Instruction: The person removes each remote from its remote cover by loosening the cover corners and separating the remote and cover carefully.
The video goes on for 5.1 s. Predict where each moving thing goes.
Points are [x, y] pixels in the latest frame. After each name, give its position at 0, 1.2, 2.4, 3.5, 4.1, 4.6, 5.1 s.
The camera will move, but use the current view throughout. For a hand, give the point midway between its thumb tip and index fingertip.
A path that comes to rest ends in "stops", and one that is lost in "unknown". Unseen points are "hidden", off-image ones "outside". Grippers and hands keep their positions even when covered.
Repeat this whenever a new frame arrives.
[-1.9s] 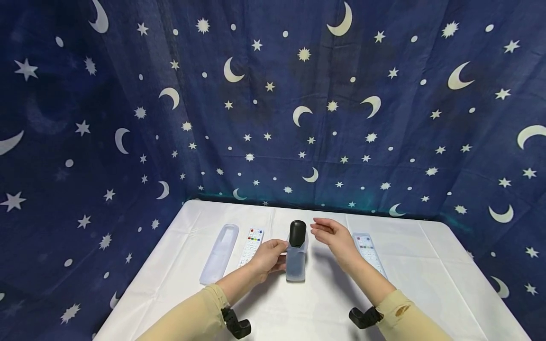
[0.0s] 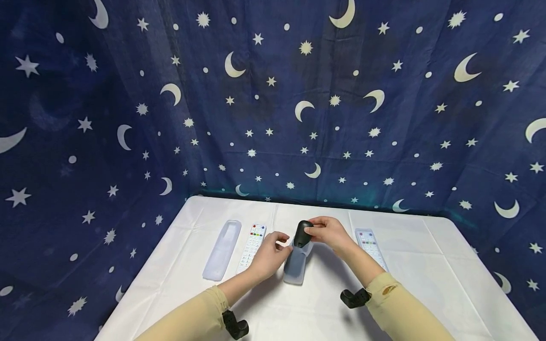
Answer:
left hand: [293, 245] [295, 247] [294, 257] [307, 259] [306, 263] [291, 253] [293, 257]

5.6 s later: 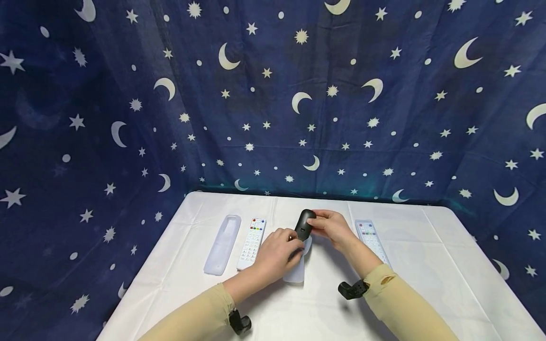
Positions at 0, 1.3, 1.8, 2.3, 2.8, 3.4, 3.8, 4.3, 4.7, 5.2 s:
black remote control: [303, 231] [308, 230] [309, 228] [311, 225] [306, 228] [308, 223] [323, 209] [317, 219] [316, 223] [315, 226]
short translucent remote cover: [299, 264] [300, 260] [302, 259] [300, 260] [299, 265] [294, 261] [289, 271] [287, 261] [282, 252] [284, 249]
left hand: [304, 251] [296, 252] [298, 253] [298, 257] [300, 255] [296, 256] [291, 261] [287, 252] [282, 243] [283, 239]
right hand: [312, 217] [318, 212] [319, 214] [319, 212] [314, 216] [317, 213] [334, 201] [327, 207] [325, 213] [322, 220]

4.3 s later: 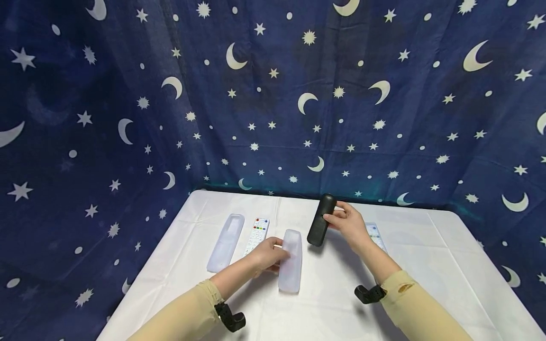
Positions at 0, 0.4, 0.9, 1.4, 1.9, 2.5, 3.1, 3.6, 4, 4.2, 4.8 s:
black remote control: [322, 221] [320, 225] [320, 229] [319, 230] [319, 236] [317, 251] [315, 256] [313, 259] [318, 261] stops
short translucent remote cover: [291, 261] [285, 253] stops
left hand: [290, 253] [285, 243] [287, 240] [285, 243] [284, 240] [285, 237] [287, 237] [286, 236] [290, 234] [296, 234] [330, 237]
right hand: [332, 209] [329, 215] [326, 221] [323, 229] [319, 236] [318, 255] [317, 264] [317, 264] [324, 257] [331, 253] [360, 233]

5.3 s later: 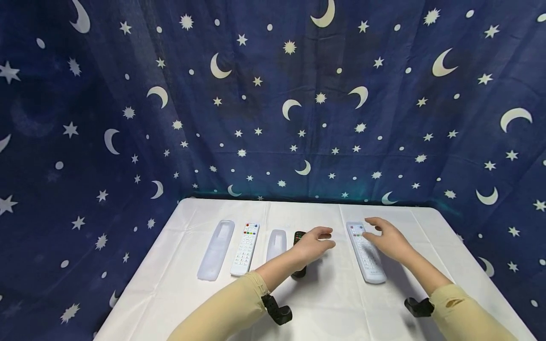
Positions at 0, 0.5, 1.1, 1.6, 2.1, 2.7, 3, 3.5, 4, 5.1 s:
white remote control: [365, 253] [365, 253] [364, 252] [359, 249] [349, 235] [347, 225] [346, 222] [345, 221] [347, 224] [356, 248]
long translucent remote cover: [365, 253] [365, 253] [364, 252] [359, 249] [349, 235] [347, 225] [346, 222] [345, 221] [347, 224] [356, 248]
left hand: [337, 238] [355, 249] [363, 257] [359, 252] [345, 231] [341, 226] [340, 223] [340, 225] [334, 224] [346, 245]
right hand: [367, 227] [377, 238] [376, 247] [368, 245] [357, 230] [353, 221] [354, 220] [352, 221] [353, 224] [359, 243]

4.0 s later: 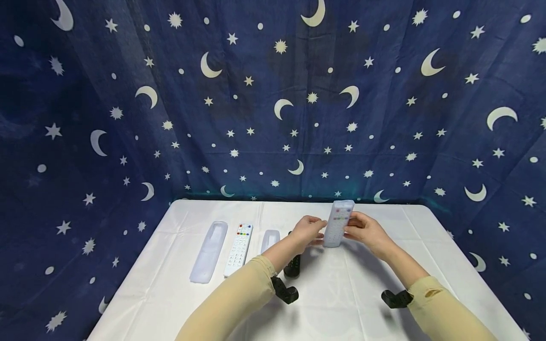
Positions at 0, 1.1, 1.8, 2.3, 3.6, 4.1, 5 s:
white remote control: [338, 224] [345, 246] [341, 243] [338, 239] [339, 240] stops
long translucent remote cover: [338, 224] [345, 246] [341, 243] [338, 239] [339, 240] stops
left hand: [327, 223] [339, 244] [335, 234] [334, 231] [336, 210] stops
right hand: [346, 223] [351, 242] [349, 233] [348, 228] [348, 226] [348, 209] [351, 210]

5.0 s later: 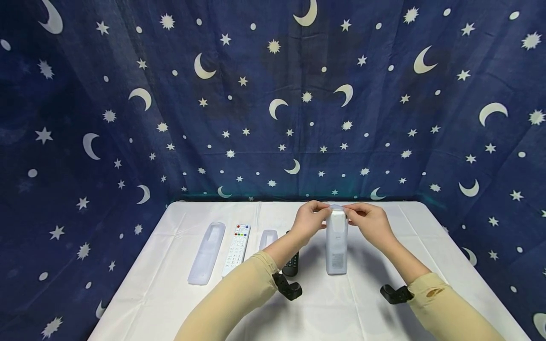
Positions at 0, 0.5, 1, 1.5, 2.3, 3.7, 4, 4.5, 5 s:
left hand: [334, 209] [331, 210] [328, 213] [330, 216] [331, 225] [330, 231] [332, 233] [331, 226] [329, 232]
right hand: [347, 209] [348, 210] [346, 211] [348, 212] [350, 225] [351, 234] [352, 234] [352, 230] [356, 239]

